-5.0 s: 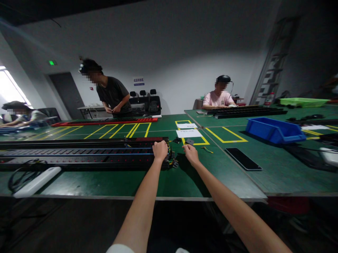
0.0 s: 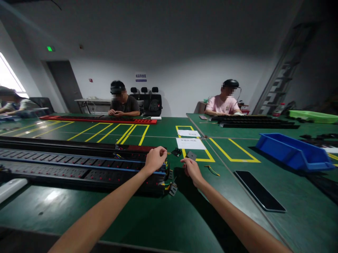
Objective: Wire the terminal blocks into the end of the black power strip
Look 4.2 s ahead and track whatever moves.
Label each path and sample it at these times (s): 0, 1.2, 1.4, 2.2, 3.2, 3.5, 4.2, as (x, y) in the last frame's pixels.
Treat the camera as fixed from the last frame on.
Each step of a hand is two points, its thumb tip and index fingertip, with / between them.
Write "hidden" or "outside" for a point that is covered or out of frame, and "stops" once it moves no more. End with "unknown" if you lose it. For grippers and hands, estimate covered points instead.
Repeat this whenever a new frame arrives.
short wire with yellow tips: (183, 162) (167, 157) stops
left hand: (166, 151)/(167, 152) (163, 154)/(163, 156) stops
right hand: (184, 156)/(180, 161) (166, 156)/(169, 162) (166, 156)/(168, 160) (168, 157)/(167, 159) stops

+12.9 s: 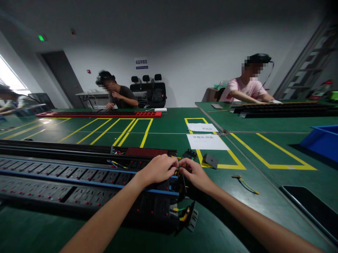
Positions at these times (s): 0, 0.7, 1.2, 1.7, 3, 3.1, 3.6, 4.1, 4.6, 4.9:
right hand: (179, 168)/(178, 168) (182, 168)/(179, 168) (181, 169)/(179, 171) (181, 170)/(182, 173) (181, 169)/(181, 171) stops

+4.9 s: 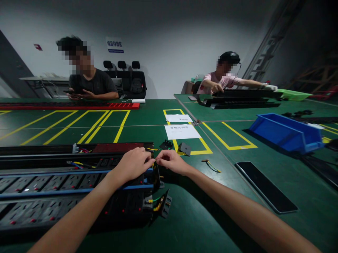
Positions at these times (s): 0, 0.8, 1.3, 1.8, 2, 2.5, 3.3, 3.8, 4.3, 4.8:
right hand: (156, 162)/(158, 163) (156, 162)/(157, 163) (155, 163)/(155, 162) (155, 163)/(151, 163) stops

